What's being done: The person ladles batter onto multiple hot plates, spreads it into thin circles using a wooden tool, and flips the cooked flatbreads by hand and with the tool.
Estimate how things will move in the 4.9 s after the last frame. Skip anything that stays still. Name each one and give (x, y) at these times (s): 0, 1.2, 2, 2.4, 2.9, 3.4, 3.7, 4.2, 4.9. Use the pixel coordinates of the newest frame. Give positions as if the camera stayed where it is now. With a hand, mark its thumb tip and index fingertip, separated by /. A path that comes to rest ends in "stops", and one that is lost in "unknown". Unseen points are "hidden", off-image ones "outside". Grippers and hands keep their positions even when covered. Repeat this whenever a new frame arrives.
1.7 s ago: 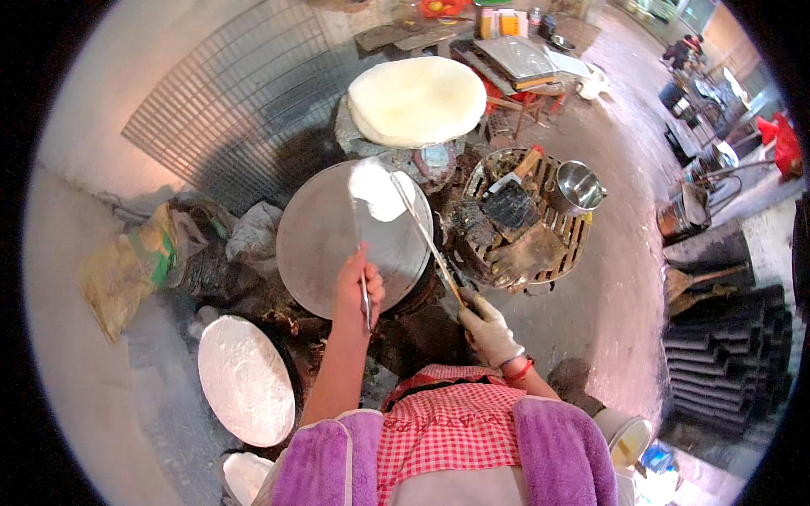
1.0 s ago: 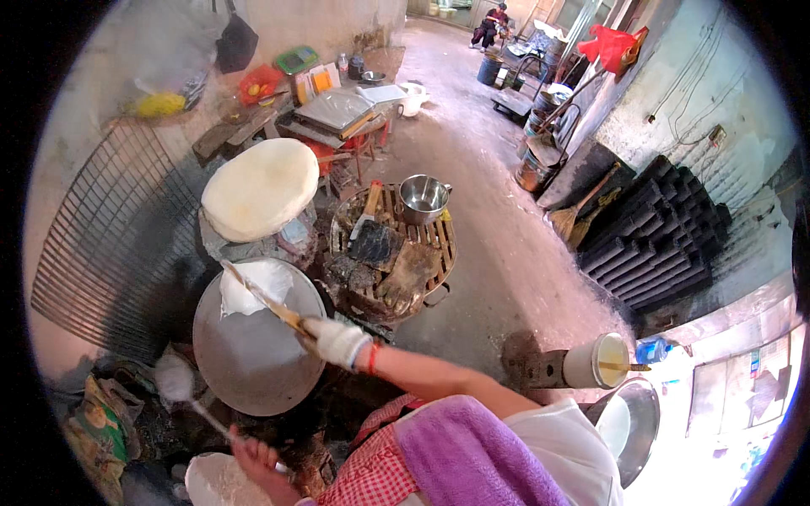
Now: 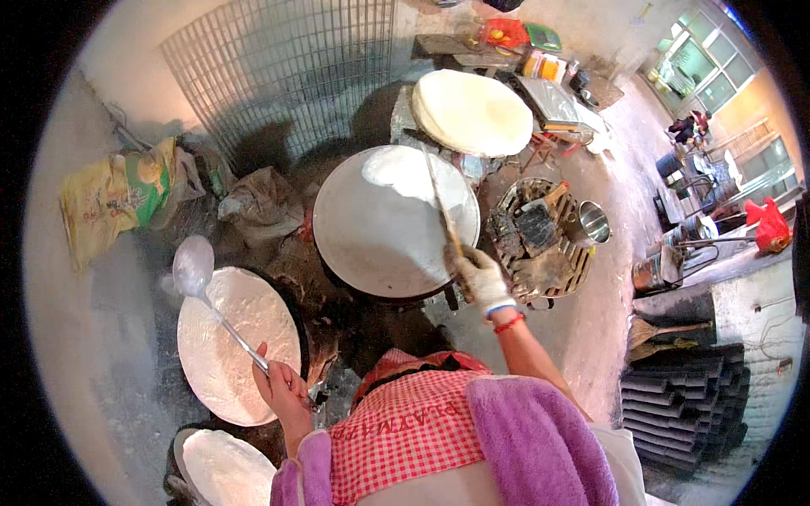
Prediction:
long metal ladle: (228, 324) (257, 301) (602, 136) (352, 321) (263, 384) (246, 332) (284, 291) (337, 321) (244, 384)
long wooden batter spreader: (444, 215) (411, 202) (392, 199) (400, 218) (386, 224) (432, 191) (391, 231) (401, 258) (343, 299)
left hand: (269, 360)/(262, 344) (399, 469)/(379, 456) (614, 374)/(603, 367) (503, 380)/(498, 363) (303, 420)/(294, 412) (282, 372)/(262, 355) (316, 343)/(292, 327) (368, 381)/(342, 356) (279, 422)/(282, 402)
right hand: (448, 254)/(449, 248) (443, 224)/(436, 218) (439, 223)/(432, 217) (444, 236)/(435, 224) (451, 234)/(438, 220) (457, 196)/(446, 189) (457, 222)/(449, 214) (467, 268)/(456, 256) (356, 325)/(351, 327)

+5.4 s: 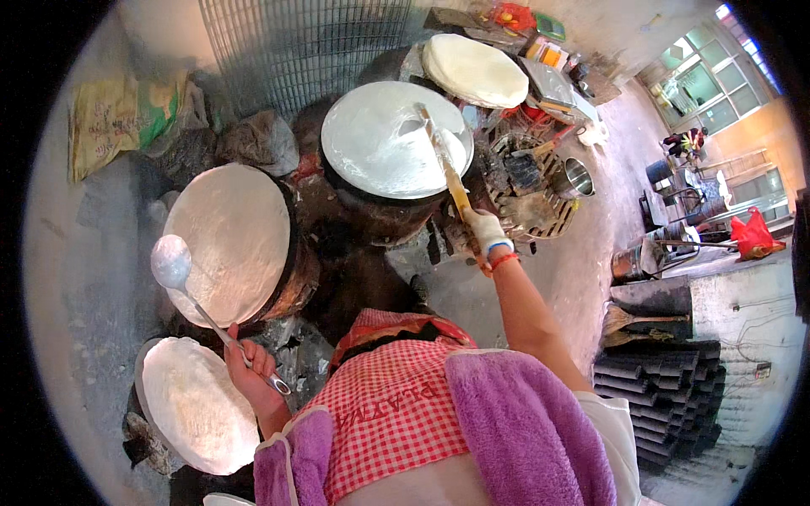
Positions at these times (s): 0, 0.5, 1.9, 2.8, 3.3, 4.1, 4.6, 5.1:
long metal ladle: (206, 314) (251, 298) (396, 199) (393, 305) outside outside outside outside
long wooden batter spreader: (448, 175) (460, 168) (474, 171) (440, 179) (316, 346) (198, 290) (167, 302) (248, 104)
large round thin flatbread: (197, 405) (197, 405) (197, 405) (197, 405) (197, 405) (204, 398) (197, 400) (285, 266)
left hand: (230, 342)/(234, 324) (275, 325)/(278, 307) (407, 214)/(408, 210) (424, 339)/(423, 314) outside outside outside outside
right hand: (463, 209)/(462, 218) (490, 206)/(492, 212) (478, 203)/(472, 199) (482, 209)/(470, 200) (397, 356)/(391, 352) (221, 337)/(212, 312) (186, 339)/(188, 328) (299, 179)/(292, 151)

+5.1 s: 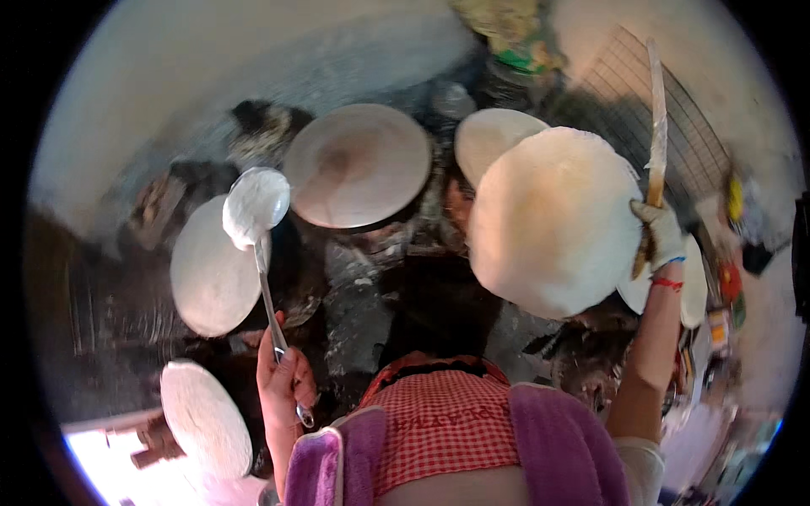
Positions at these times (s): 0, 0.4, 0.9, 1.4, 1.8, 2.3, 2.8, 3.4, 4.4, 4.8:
long metal ladle: (265, 281) (488, 274) (625, 231) (583, 190) (405, 142) (354, 152) (228, 239) (194, 277) (222, 311) (214, 320)
long wooden batter spreader: (657, 158) (766, 240) (690, 236) (676, 246) (512, 177) (422, 178) (392, 161) (349, 143) (347, 145) (353, 157)
large round thin flatbread: (557, 221) (707, 283) (703, 278) (686, 284) stops
left hand: (291, 346)/(284, 315) (464, 302)/(489, 289) (617, 255)/(625, 253) (572, 209)/(587, 207) (395, 156)/(408, 155) (354, 161)/(352, 160) (244, 272)/(243, 260) (229, 304)/(221, 294) (271, 328)/(253, 323) (257, 329)/(242, 324)
right hand: (637, 206)/(638, 194) (754, 273)/(756, 261) (698, 285)/(700, 279) (674, 294)/(678, 287) (539, 261)/(543, 235) (434, 229)/(437, 217) (403, 202)/(410, 190) (383, 176)/(385, 173) (381, 171)/(376, 171) (392, 191)/(388, 188)

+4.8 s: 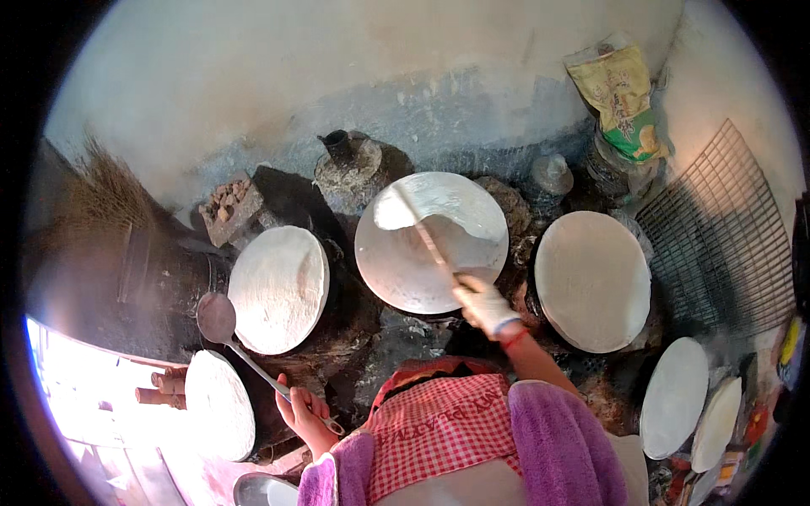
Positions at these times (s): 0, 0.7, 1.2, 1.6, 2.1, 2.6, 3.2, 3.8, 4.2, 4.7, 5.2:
long metal ladle: (256, 366) (246, 371) (261, 333) (312, 302) (342, 316) (363, 334) (243, 378) (258, 375) (283, 380) (264, 361) (268, 342)
long wooden batter spreader: (429, 240) (456, 194) (419, 228) (410, 238) (409, 273) (487, 306) (425, 316) (481, 314) (481, 306) (524, 264) (461, 275)
left hand: (292, 388)/(280, 375) (282, 393)/(272, 380) (289, 367)/(284, 353) (321, 353)/(308, 330) (353, 371)/(336, 344) (349, 381)/(350, 354) (256, 409)/(262, 398) (275, 407)/(277, 393) (304, 412)/(307, 397) (287, 398)/(290, 382) (288, 382)/(287, 368)
right hand: (460, 289)/(457, 281) (492, 230)/(485, 221) (473, 254)/(469, 245) (477, 262)/(472, 252) (476, 299)/(470, 289) (449, 356)/(453, 351) (429, 365)/(430, 369) (496, 369)/(496, 376) (511, 351)/(510, 358) (511, 320)/(513, 309) (459, 320)/(462, 310)

